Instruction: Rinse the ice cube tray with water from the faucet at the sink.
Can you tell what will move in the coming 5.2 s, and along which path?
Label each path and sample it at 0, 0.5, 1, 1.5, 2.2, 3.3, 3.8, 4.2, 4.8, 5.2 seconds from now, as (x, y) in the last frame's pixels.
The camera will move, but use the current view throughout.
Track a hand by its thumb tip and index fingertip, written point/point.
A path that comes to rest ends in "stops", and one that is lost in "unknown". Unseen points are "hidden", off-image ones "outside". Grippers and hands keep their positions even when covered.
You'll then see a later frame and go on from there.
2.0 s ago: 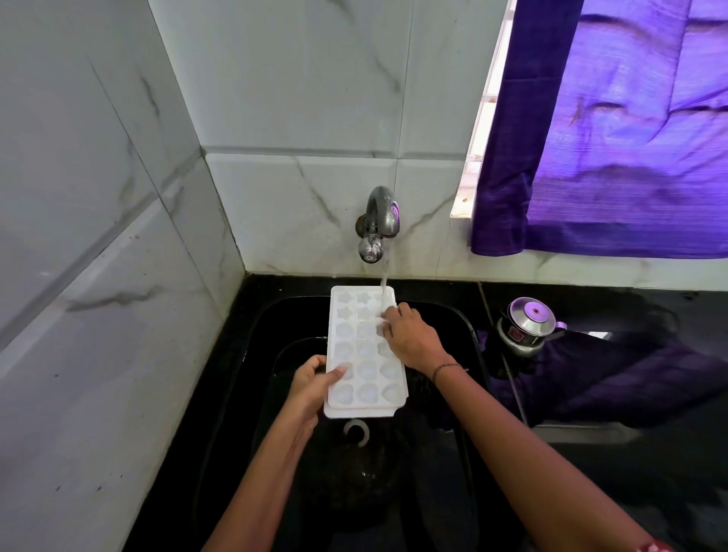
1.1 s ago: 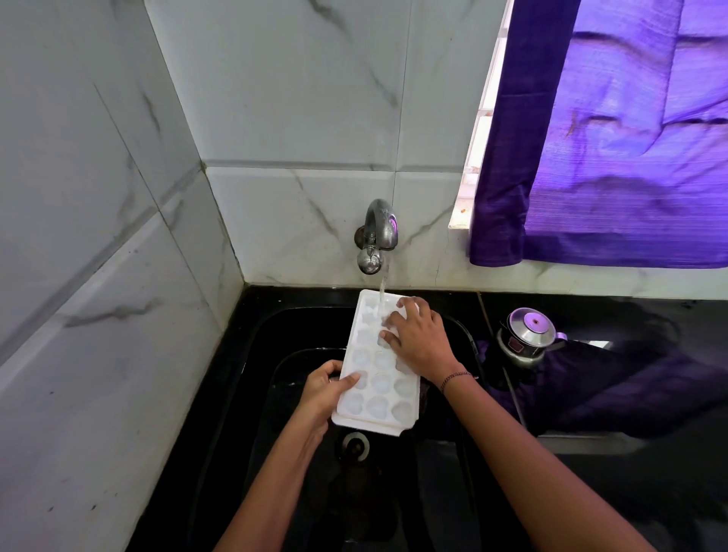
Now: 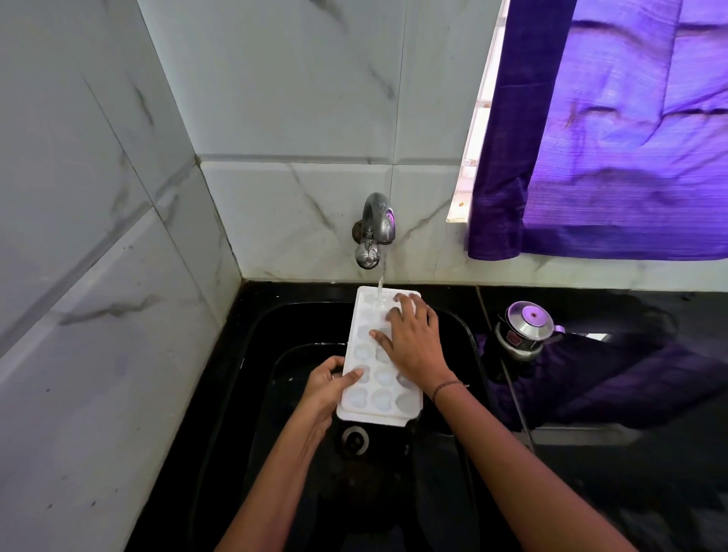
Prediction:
white ice cube tray: (382, 355) (394, 371) (392, 373) (370, 357) (344, 366) (366, 386) (365, 388) (380, 390) (381, 388) (381, 384)
left hand: (363, 372)/(357, 368) (374, 385)/(368, 381) (372, 392)/(366, 387) (351, 376)/(346, 374) (321, 386)/(318, 388) (346, 409)/(340, 407) (346, 409)/(339, 406) (362, 411)/(354, 406) (361, 409)/(355, 401) (362, 407)/(356, 398)
right hand: (375, 327)/(390, 313) (373, 336)/(378, 326) (373, 339)/(376, 327) (368, 339)/(367, 309) (387, 345)/(376, 327) (382, 338)/(383, 326) (379, 339)/(372, 319) (399, 340)/(384, 322) stops

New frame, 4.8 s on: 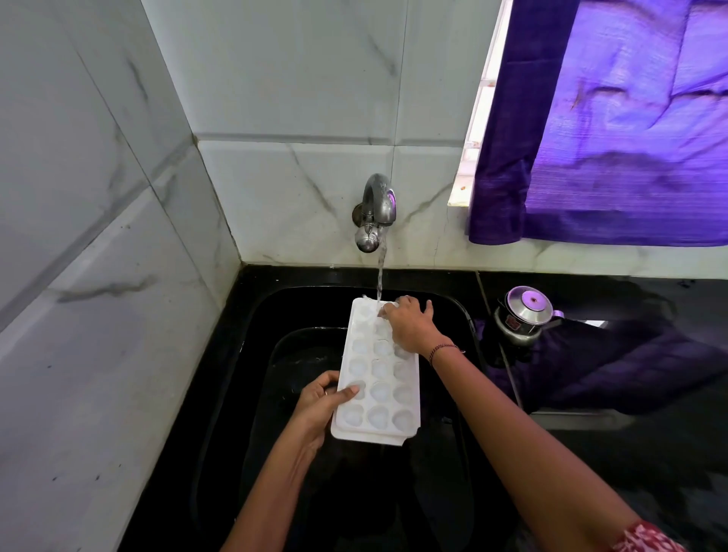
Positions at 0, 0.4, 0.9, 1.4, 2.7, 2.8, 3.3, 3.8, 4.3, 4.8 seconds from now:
white ice cube tray: (380, 370) (380, 367) (378, 359) (384, 365) (357, 351) (353, 350) (354, 342) (355, 343) (356, 323) (378, 303)
left hand: (360, 390)/(354, 382) (361, 388)/(355, 380) (357, 381)/(353, 372) (361, 386)/(358, 378) (341, 360)/(338, 361) (335, 351)/(336, 355) (360, 298)/(356, 310) (358, 297)/(365, 293) (306, 361)/(311, 353) (335, 341)/(338, 328)
right hand: (401, 324)/(386, 308) (401, 319)/(384, 305) (400, 312)/(378, 288) (374, 310)/(376, 302) (334, 381)/(340, 329) (336, 408)/(338, 346) (377, 321)/(386, 308) (381, 313)/(397, 301) (398, 272)/(403, 267) (340, 328)/(354, 289)

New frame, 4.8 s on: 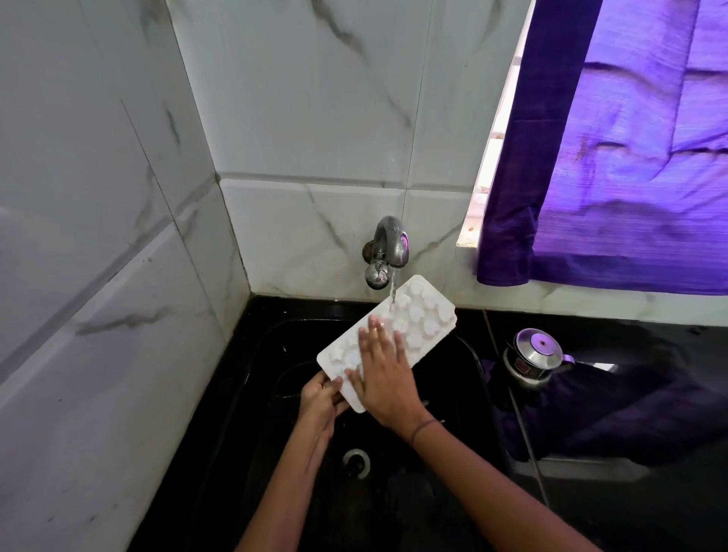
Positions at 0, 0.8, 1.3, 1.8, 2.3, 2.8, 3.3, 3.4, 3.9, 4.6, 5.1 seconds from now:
white ice cube tray: (387, 341) (385, 356) (392, 356) (373, 349) (366, 356) (365, 362) (366, 354) (370, 351) (377, 358) (346, 378) (363, 377)
left hand: (342, 379)/(345, 365) (335, 387)/(335, 376) (341, 384)/(341, 373) (333, 389)/(332, 376) (325, 394)/(325, 382) (320, 400)/(321, 387) (324, 397)/(323, 384) (328, 394)/(327, 381) (330, 395)/(331, 382) (288, 408)/(289, 392) (297, 389)/(316, 387)
right hand: (348, 365)/(364, 326) (364, 373)/(369, 362) (375, 369)/(378, 353) (376, 374)/(378, 339) (388, 360)/(388, 350) (393, 357)/(401, 349) (403, 353)/(401, 329) (399, 359)/(399, 338) (385, 378)/(398, 334) (399, 317)/(399, 344) (420, 360)/(421, 354)

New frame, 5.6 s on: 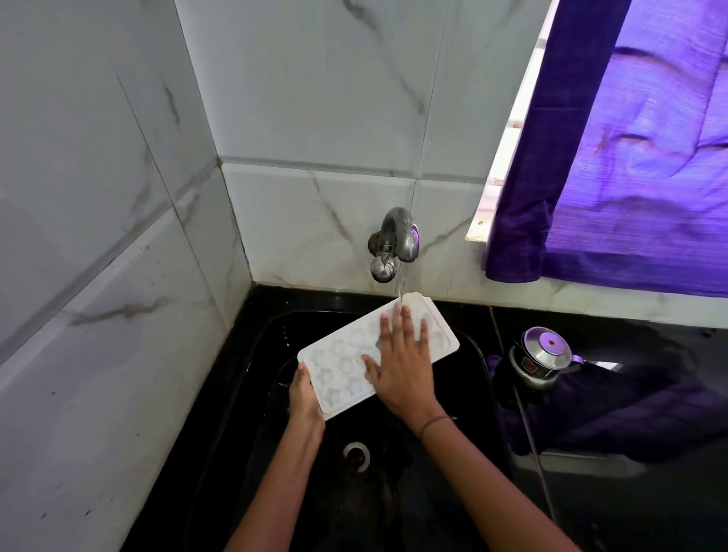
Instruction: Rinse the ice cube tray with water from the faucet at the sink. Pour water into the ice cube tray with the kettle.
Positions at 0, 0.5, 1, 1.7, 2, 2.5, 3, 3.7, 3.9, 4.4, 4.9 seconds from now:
white ice cube tray: (378, 355) (340, 371) (349, 378) (356, 379) (363, 385) (357, 391) (357, 395) (475, 435) (534, 450) (585, 456) (575, 455)
left hand: (308, 361)/(328, 359) (279, 376)/(294, 377) (277, 379)/(293, 383) (287, 366)/(305, 379) (296, 397)/(295, 383) (293, 404)/(282, 397) (287, 402)/(272, 391) (383, 415)/(396, 428) (443, 424)/(455, 437) (502, 430)/(510, 437) (506, 393)/(494, 386)
right hand: (365, 349)/(390, 310) (370, 357)/(359, 330) (372, 256)/(376, 275) (420, 362)/(415, 360) (437, 379)/(431, 373) (438, 401)/(436, 391) (442, 403)/(440, 388) (552, 419)/(542, 428) (613, 439)/(603, 449) (666, 447)/(658, 454) (656, 397)/(644, 402)

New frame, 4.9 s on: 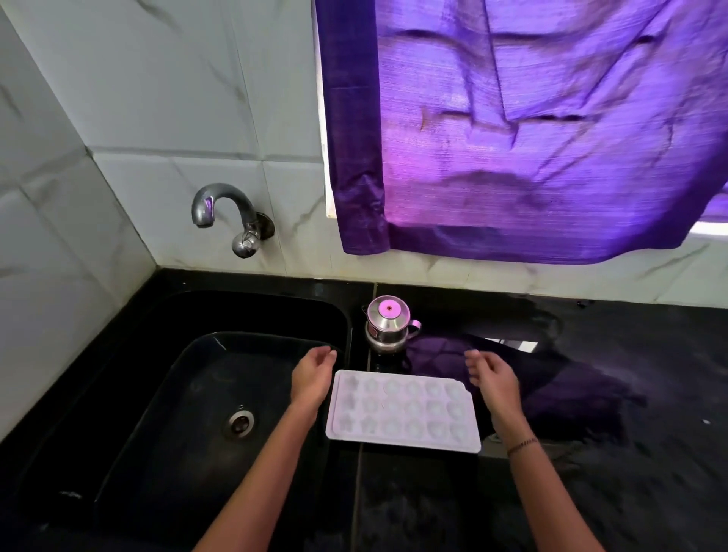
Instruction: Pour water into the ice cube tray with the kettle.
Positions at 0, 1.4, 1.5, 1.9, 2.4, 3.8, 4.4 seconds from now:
small steel kettle: (389, 323) (398, 332) (401, 339) (399, 363) (391, 363) (415, 369) (415, 371)
left hand: (331, 352)/(330, 348) (371, 313)/(380, 307) (360, 331)/(368, 321) (333, 390)/(327, 362) stops
right hand: (471, 354)/(463, 360) (417, 309)/(428, 331) (421, 315)/(433, 338) (413, 335)/(430, 362) (404, 333)/(423, 359) (428, 338)/(441, 367) (429, 341)/(444, 366)

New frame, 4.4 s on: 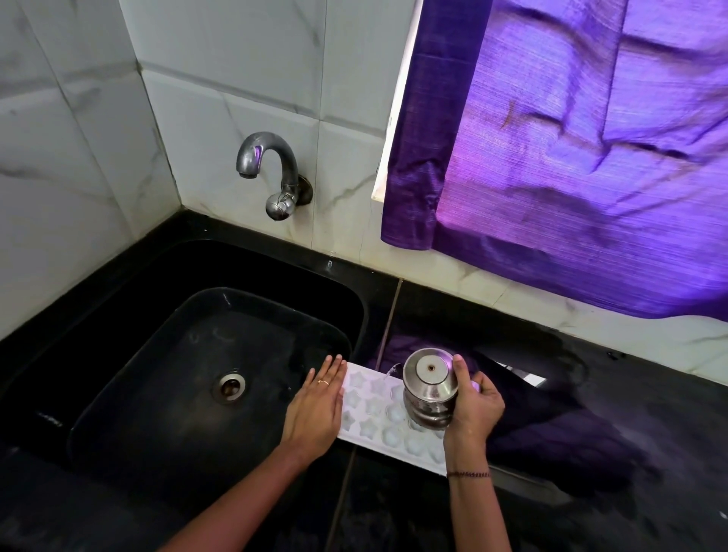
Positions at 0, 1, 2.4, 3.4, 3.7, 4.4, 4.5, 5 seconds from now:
small steel kettle: (432, 386) (456, 398) (462, 401) (485, 410) (480, 407) (499, 408) (505, 410) (511, 419)
right hand: (454, 358)/(466, 390) (481, 371)/(491, 410) (494, 379)/(507, 416) (512, 381)/(527, 420) (504, 377)/(520, 416) (532, 385)/(544, 417) (538, 385)/(551, 421) (536, 389)/(550, 428)

